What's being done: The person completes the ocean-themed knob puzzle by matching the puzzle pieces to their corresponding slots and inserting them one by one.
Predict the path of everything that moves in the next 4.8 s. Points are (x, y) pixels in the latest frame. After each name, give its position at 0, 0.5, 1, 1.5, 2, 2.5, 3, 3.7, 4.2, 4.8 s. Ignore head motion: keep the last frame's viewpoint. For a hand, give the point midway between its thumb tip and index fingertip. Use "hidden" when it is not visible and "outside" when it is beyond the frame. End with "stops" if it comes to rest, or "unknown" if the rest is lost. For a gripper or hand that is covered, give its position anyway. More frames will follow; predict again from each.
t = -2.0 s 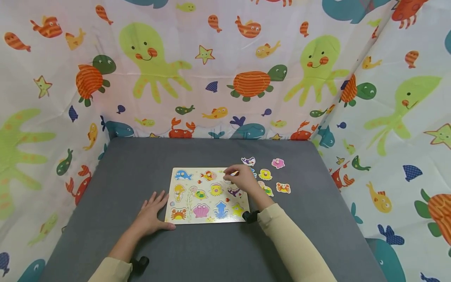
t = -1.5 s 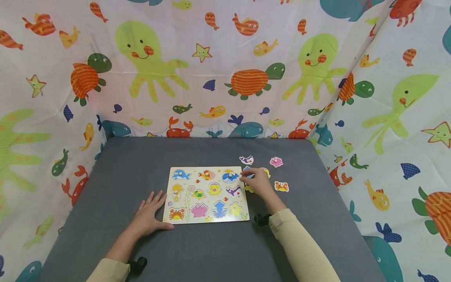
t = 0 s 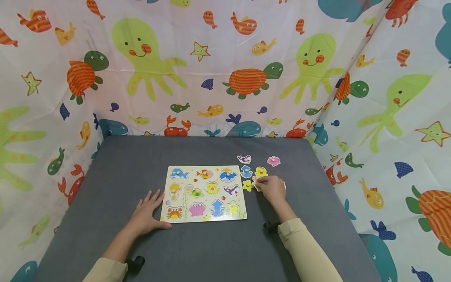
green and yellow sea creature puzzle piece: (258, 183) (241, 182) (228, 181) (210, 184) (195, 190) stops
right hand: (258, 181) (242, 182) (228, 180) (211, 182) (197, 186) (195, 190) (194, 191) (194, 189) (208, 178) (227, 170)

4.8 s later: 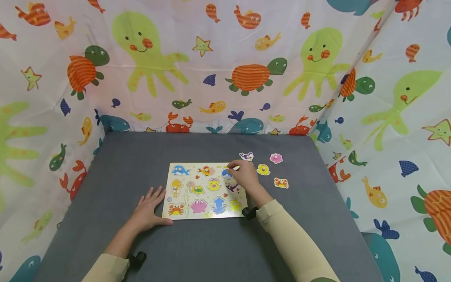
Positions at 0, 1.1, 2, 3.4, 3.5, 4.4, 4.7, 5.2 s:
round yellow fish puzzle piece: (263, 169) (262, 169) (261, 169) (237, 175) (234, 176) (216, 184) (213, 185) (211, 185)
right hand: (229, 168) (265, 164) (264, 167) (239, 171) (236, 173) (219, 180) (216, 182) (214, 184)

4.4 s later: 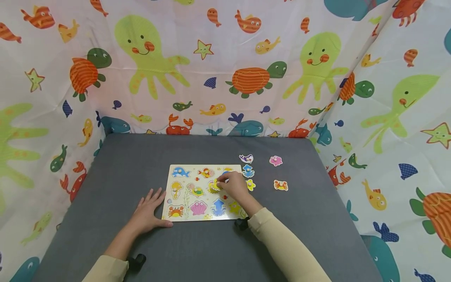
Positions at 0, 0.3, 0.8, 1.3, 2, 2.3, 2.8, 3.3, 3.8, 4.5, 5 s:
right hand: (219, 182) (216, 184) (214, 185) (213, 185) (214, 182) (221, 173) (235, 166) (245, 158) stops

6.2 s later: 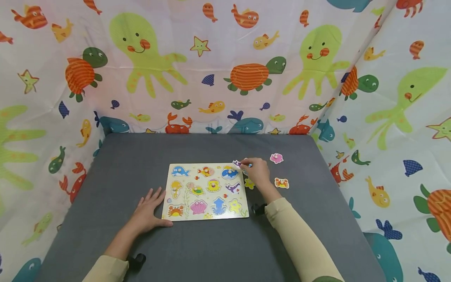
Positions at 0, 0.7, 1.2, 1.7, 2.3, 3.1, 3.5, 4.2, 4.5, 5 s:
purple and white whale puzzle piece: (238, 164) (231, 184) (230, 188) stops
orange crab puzzle piece: (282, 183) (282, 183) (282, 183) (282, 183) (282, 183) (280, 182) (279, 183) (270, 181) (260, 181) (247, 183)
right hand: (242, 164) (235, 180) (234, 186) (234, 188) (238, 185) (278, 177) (281, 180) (271, 178) (262, 179) (248, 182)

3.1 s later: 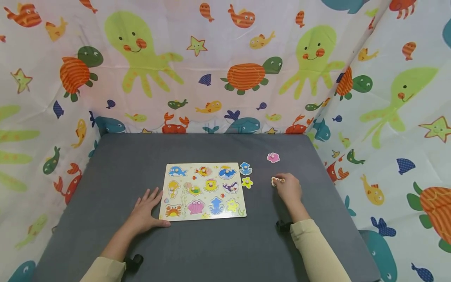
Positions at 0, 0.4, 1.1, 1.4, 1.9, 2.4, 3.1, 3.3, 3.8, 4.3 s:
orange crab puzzle piece: (277, 181) (276, 182) (267, 180) (257, 180) (245, 182) (223, 187) (196, 196) (189, 200) (172, 209) (169, 210)
right hand: (276, 177) (279, 179) (268, 178) (260, 179) (246, 182) (225, 186) (197, 196) (191, 200) (177, 204) (171, 209)

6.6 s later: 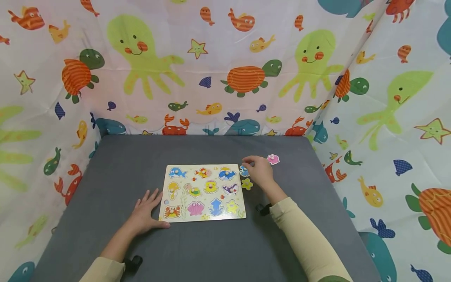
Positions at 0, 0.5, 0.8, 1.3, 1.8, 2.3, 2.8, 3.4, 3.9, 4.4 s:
pink shell puzzle piece: (273, 159) (273, 159) (272, 159) (269, 162) (267, 165) (263, 164) (251, 168) (232, 178) (219, 185) (205, 194)
right hand: (245, 162) (268, 155) (276, 157) (271, 160) (269, 162) (264, 162) (251, 166) (232, 176) (220, 182) (206, 193)

